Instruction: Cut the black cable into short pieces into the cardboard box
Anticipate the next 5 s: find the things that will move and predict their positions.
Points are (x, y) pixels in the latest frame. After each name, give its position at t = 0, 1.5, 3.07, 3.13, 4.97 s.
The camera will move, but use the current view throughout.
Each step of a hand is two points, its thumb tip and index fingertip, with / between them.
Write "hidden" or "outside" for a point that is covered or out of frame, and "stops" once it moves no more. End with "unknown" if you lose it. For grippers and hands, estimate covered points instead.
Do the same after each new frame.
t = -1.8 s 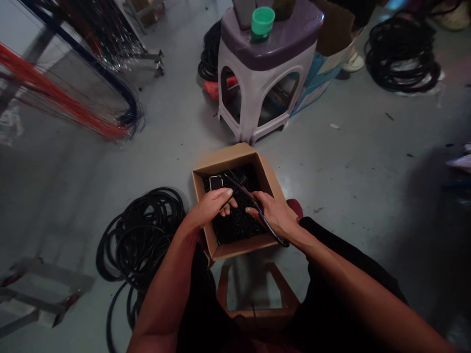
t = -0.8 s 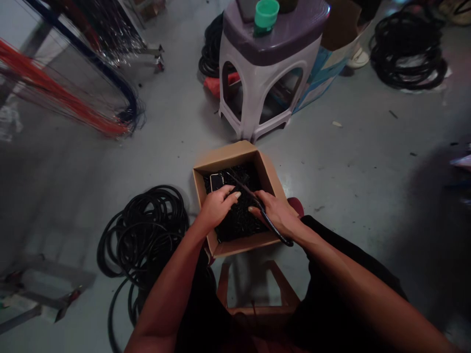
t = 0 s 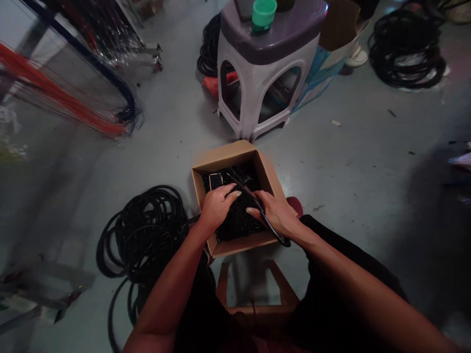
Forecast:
large black scissors: (257, 202) (253, 204) (254, 208) (252, 206) (287, 173)
long black cable: (235, 188) (234, 190) (238, 195) (240, 197) (254, 191)
left hand: (237, 191)/(238, 185) (236, 194)/(235, 188) (239, 197)/(241, 202) (240, 198)/(242, 203) (250, 199)/(254, 190)
right hand: (248, 209)/(251, 202) (252, 211)/(254, 210) (251, 214)/(254, 210) (252, 213)/(255, 210) (269, 179)/(268, 172)

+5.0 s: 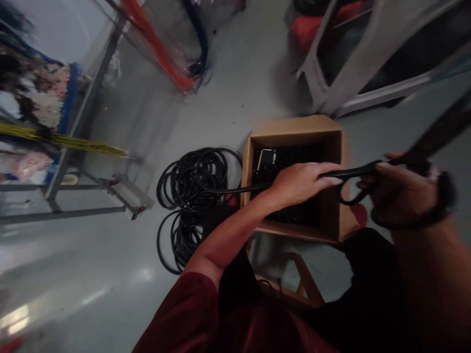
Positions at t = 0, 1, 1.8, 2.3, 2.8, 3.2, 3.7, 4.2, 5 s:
large black scissors: (416, 162) (336, 174) (334, 181) (332, 182) (331, 180) (329, 179) (333, 181) (335, 182) (329, 186)
long black cable: (340, 174) (307, 136) (314, 148) (313, 152) (317, 156) (315, 158) (315, 156) (308, 160) (305, 165)
left hand: (338, 179)/(343, 171) (298, 142)/(298, 139) (310, 153)/(307, 150) (310, 157)/(308, 157) (318, 155)/(308, 169) (317, 157)/(309, 168) (318, 158)/(307, 171) (310, 165)/(306, 159) (304, 169)/(296, 169)
right hand: (373, 164)/(372, 154) (322, 182)/(320, 175) (318, 185)/(317, 179) (319, 181)/(319, 180) (324, 186)/(321, 181) (323, 186)/(321, 182) (323, 185)/(324, 182) (323, 185)/(328, 183) (322, 191)/(326, 192)

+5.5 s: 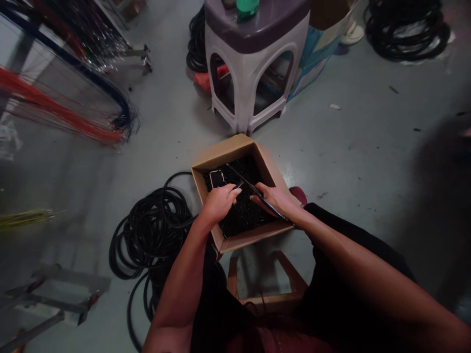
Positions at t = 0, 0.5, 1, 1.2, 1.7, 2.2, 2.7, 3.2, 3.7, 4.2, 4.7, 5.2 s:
large black scissors: (256, 192) (266, 177) (282, 166) (282, 168) (259, 189) (254, 188) stops
long black cable: (238, 185) (255, 196) (259, 184) (246, 176) (217, 160) (212, 161) (228, 168) (231, 172) (235, 176) (234, 180) stops
left hand: (239, 190)/(238, 200) (259, 202)/(259, 207) (254, 194)/(255, 186) (242, 184)/(243, 177) (214, 171)/(216, 162) (210, 172)/(212, 163) (224, 175)/(227, 168) (227, 179)/(232, 171) (231, 182)/(234, 176) (233, 178)/(238, 187) (234, 179)/(235, 189) (234, 183)/(234, 194)
right hand: (253, 197)/(258, 197) (257, 188)/(258, 181) (268, 173)/(271, 167) (269, 173)/(272, 166) (248, 195)/(248, 189) (244, 196)/(245, 188) (245, 200)/(245, 190) (245, 201)/(244, 190) (246, 200)/(246, 189) (250, 198)/(248, 192) stops

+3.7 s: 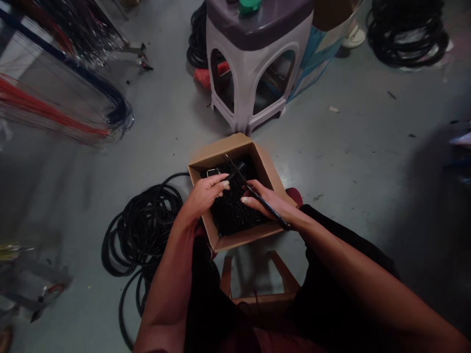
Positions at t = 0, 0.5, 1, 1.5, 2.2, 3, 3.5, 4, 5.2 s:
large black scissors: (253, 192) (252, 192) (251, 192) (250, 191) (254, 194) (256, 191) (252, 198) (248, 204) (262, 177)
long black cable: (231, 176) (230, 180) (230, 181) (231, 182) (229, 182) (231, 183) (225, 187) (224, 192) (246, 186)
left hand: (227, 182)/(231, 176) (229, 178)/(234, 187) (230, 179)/(231, 189) (230, 183)/(229, 194) (231, 185)/(233, 183) (231, 182)/(233, 190) (226, 188)/(224, 199) (224, 192)/(221, 205) (246, 196)/(249, 191)
right hand: (242, 200)/(242, 189) (246, 199)/(244, 192) (247, 199)/(246, 195) (247, 199)/(247, 193) (245, 200)/(249, 195) (251, 198)/(251, 193) (248, 202)/(249, 199) (246, 210)/(246, 208) (253, 185)/(253, 185)

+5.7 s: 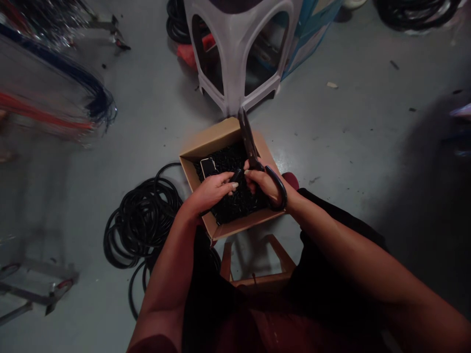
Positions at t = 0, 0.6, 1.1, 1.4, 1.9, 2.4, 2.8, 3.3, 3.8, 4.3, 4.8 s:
large black scissors: (255, 163) (253, 169) (263, 156) (251, 167) (243, 176) (243, 177) stops
long black cable: (236, 175) (238, 179) (237, 164) (216, 149) (212, 151) (219, 155) (219, 159) (220, 161) (219, 166) stops
left hand: (237, 186)/(241, 184) (240, 188)/(243, 187) (234, 174)/(235, 167) (215, 161)/(216, 151) (211, 160)/(213, 152) (215, 163)/(217, 156) (216, 166)/(220, 160) (217, 167)/(223, 162) (217, 166)/(218, 182) (218, 167)/(221, 177) (218, 170)/(222, 172)
right hand: (245, 174)/(247, 173) (245, 176)/(246, 176) (250, 162)/(251, 162) (239, 175)/(241, 166) (233, 188)/(236, 176) (232, 189)/(235, 177) (232, 191)/(236, 179) (236, 185)/(237, 179) stops

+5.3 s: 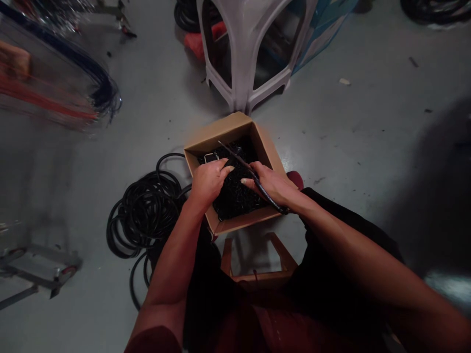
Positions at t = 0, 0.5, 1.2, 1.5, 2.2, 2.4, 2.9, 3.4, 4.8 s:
large black scissors: (252, 175) (252, 174) (252, 171) (252, 173) (254, 171) (253, 169) (252, 162) (251, 170) (255, 171)
long black cable: (228, 163) (227, 160) (225, 158) (224, 157) (223, 154) (224, 154) (222, 153) (221, 149) (227, 152)
left hand: (229, 167)/(230, 163) (228, 164)/(230, 170) (227, 163)/(228, 161) (226, 163)/(228, 161) (225, 161)/(226, 156) (224, 160)/(226, 155) (225, 160)/(226, 151) (223, 156)/(225, 147) (228, 160)/(231, 152)
right hand: (244, 180)/(247, 173) (247, 177)/(248, 172) (244, 179)/(246, 177) (243, 180)/(247, 180) (245, 176)/(251, 181) (246, 171)/(247, 180) (245, 172)/(242, 165) (242, 182)/(244, 171) (244, 177)/(252, 177)

